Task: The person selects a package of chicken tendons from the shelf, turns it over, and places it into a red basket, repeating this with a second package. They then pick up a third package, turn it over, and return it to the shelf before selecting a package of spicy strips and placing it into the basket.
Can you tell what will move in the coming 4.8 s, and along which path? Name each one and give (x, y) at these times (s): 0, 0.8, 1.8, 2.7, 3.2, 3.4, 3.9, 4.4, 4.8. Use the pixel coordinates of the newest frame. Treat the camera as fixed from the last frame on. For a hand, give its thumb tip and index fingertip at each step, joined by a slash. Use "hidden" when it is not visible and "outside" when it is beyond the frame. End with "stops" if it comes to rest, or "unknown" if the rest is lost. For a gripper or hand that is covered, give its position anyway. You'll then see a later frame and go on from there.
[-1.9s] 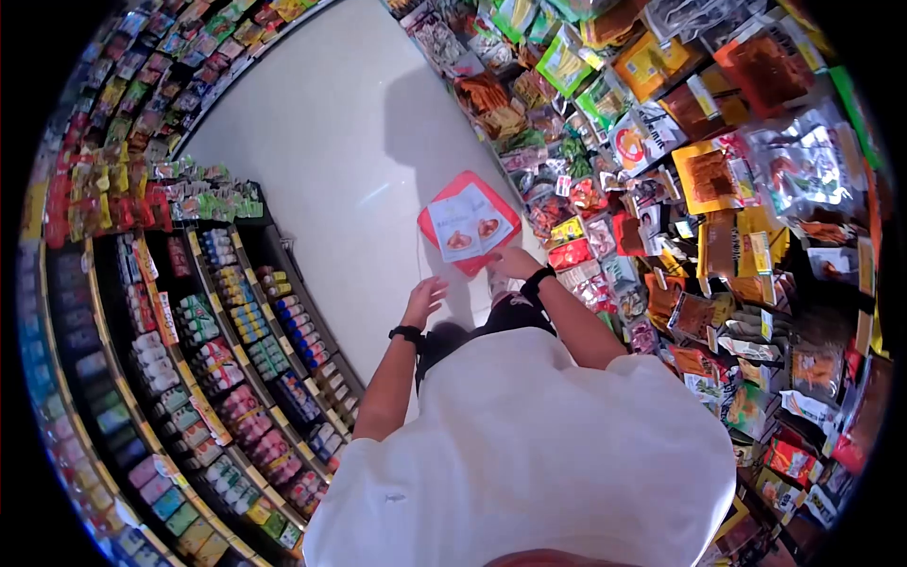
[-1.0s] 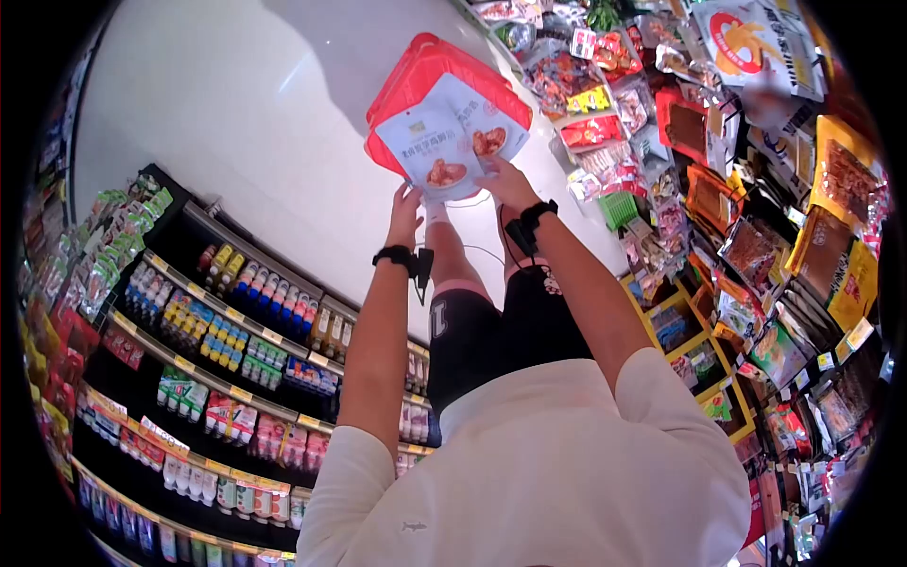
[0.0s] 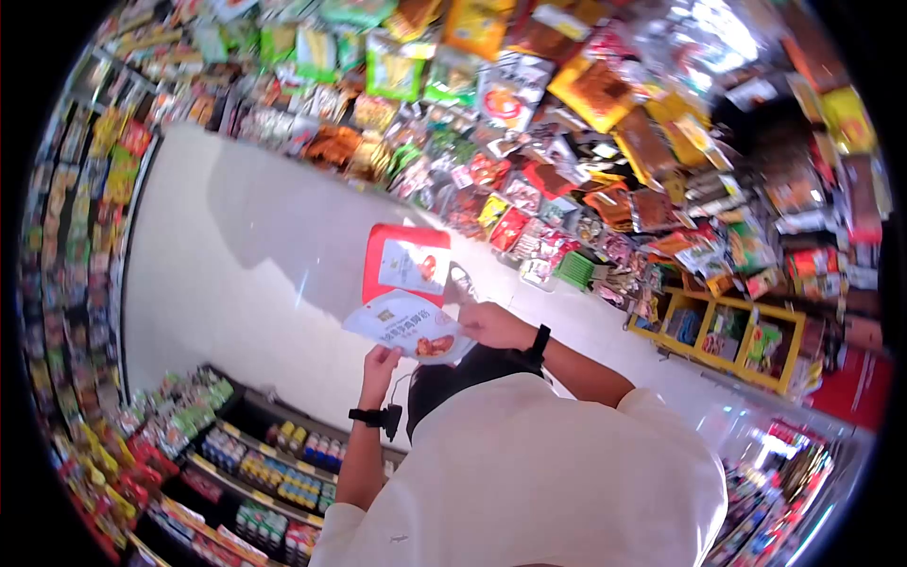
white chicken tendon pouch: (408, 327) (631, 327) (737, 252) (767, 146) (760, 143) (761, 147) (762, 154) (766, 149) (765, 126)
left hand: (399, 347)/(399, 341) (628, 361)/(622, 335) (736, 271)/(730, 248) (771, 160)/(760, 140) (765, 156)/(754, 134) (767, 161)/(751, 136) (767, 161)/(753, 142) (767, 156)/(751, 130) (758, 126)/(751, 112)
right hand: (464, 329)/(465, 326) (667, 376)/(658, 367) (743, 300)/(745, 278) (774, 188)/(774, 173) (769, 182)/(768, 171) (770, 187)/(770, 175) (765, 191)/(768, 179) (766, 186)/(770, 174) (766, 160)/(770, 153)

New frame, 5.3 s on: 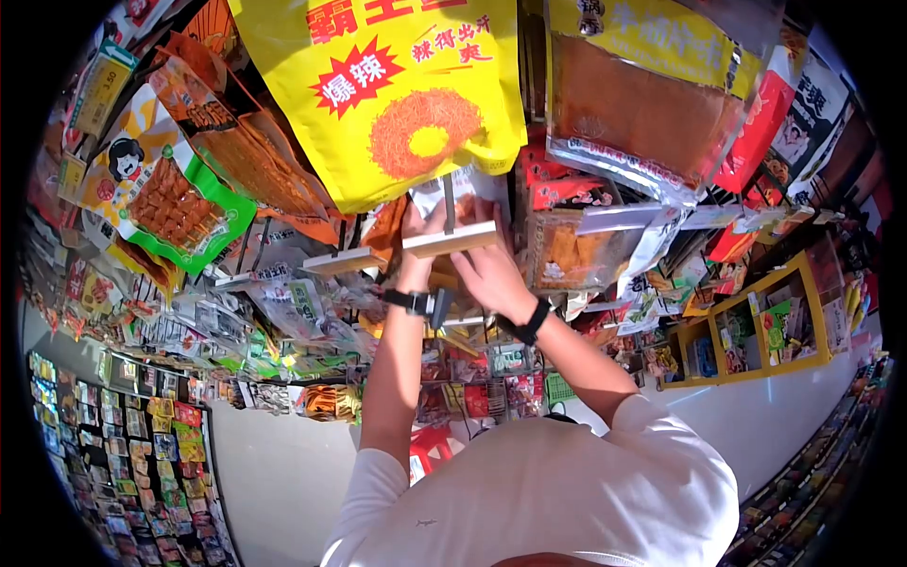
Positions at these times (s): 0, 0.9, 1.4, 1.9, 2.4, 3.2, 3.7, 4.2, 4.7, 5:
left hand: (447, 199)/(441, 193) (455, 379)/(460, 363) (538, 422)/(536, 410) (472, 541)/(466, 528) outside (383, 550)/(392, 537) (372, 529)/(382, 515) (388, 510)/(397, 502) (402, 489)/(405, 496) (408, 494)/(410, 494)
right hand: (457, 252)/(458, 220) (604, 343)/(585, 345) (611, 369)/(598, 373) (525, 463)/(518, 469) (416, 522)/(418, 523) (374, 473)/(382, 473) (375, 463)/(389, 467) (398, 460)/(405, 458) (403, 468)/(409, 467) (399, 481)/(402, 476)

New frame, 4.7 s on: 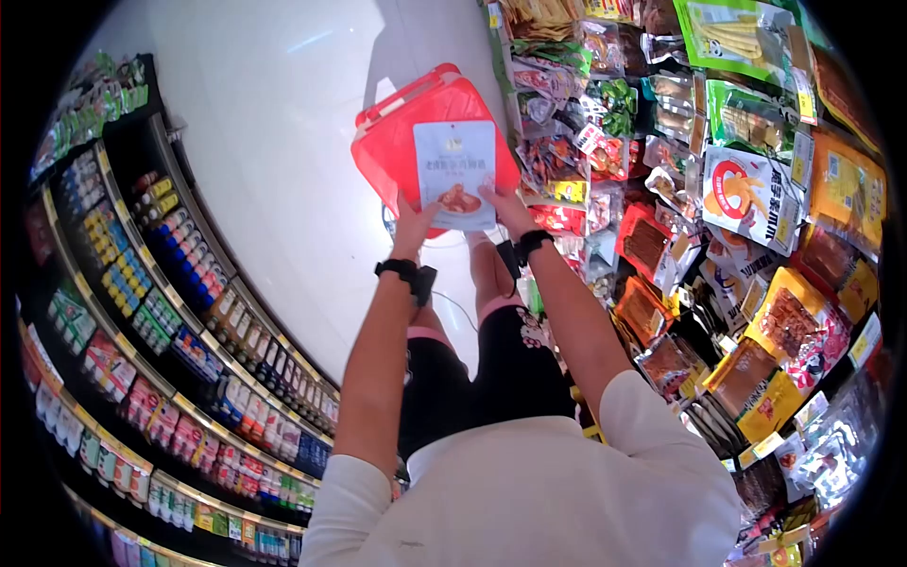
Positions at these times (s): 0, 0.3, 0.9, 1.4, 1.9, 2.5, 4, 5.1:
white chicken tendon pouch: (456, 174) (457, 194) (456, 435) (514, 551) (654, 540) (679, 509) (765, 489) (793, 454)
left hand: (438, 197)/(403, 183) (446, 228)/(431, 212) (439, 468)/(429, 411) (479, 546)/(487, 522) (624, 552)/(637, 528) (663, 524)/(669, 507) (766, 507)/(773, 492) (800, 472)/(801, 455)
right hand: (480, 183)/(476, 183) (476, 210)/(476, 200) (522, 464)/(534, 415) (528, 556)/(553, 530) (624, 565)/(646, 547) (660, 525)/(670, 512) (743, 515)/(750, 504) (784, 475)/(789, 471)

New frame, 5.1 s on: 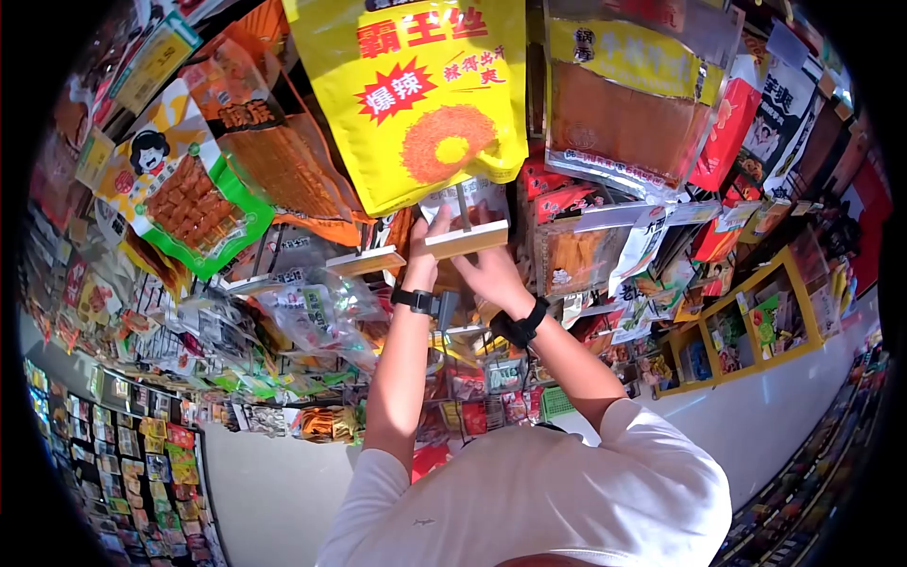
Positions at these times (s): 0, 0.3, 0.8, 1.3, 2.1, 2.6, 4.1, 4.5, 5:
left hand: (444, 204)/(448, 204) (464, 265)/(430, 245) (415, 397)/(419, 379) (502, 404)/(507, 392) (544, 445)/(547, 433) unknown
right hand: (455, 250)/(466, 215) (464, 289)/(467, 251) (533, 378)/(525, 363) (567, 374)/(559, 371) (566, 388)/(558, 389) (507, 445)/(499, 447) (495, 457)/(487, 457) (492, 457)/(484, 457) (490, 462)/(482, 459)

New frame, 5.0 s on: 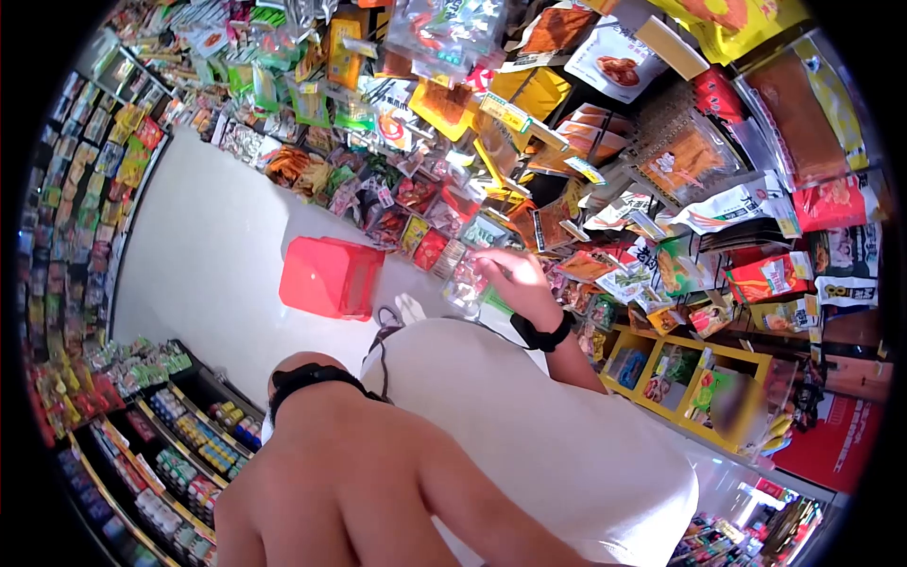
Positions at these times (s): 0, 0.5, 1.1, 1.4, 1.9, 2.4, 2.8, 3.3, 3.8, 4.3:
spicy strips pack with cartoon woman: (554, 31) (554, 31) (554, 31) (554, 31) (554, 31) (554, 31) (557, 38) (505, 68) (491, 196) (328, 282)
left hand: (193, 541)/outside (201, 525)/outside (241, 262)/(534, 190) (424, 235)/(440, 199) (502, 171)/(515, 189) (540, 52)/(521, 16) (544, 46)/(539, 55) (467, 92)/(468, 90) (450, 227)/(453, 218) (331, 303)/(330, 293)
right hand: (484, 259)/(475, 252) (479, 263)/(471, 257) (491, 267)/(486, 265) (533, 261)/(524, 253) (604, 258)/(596, 252) (594, 247)/(589, 239) (557, 250)/(553, 244) (573, 235)/(565, 230) (514, 236)/(508, 214) (410, 259)/(410, 239)

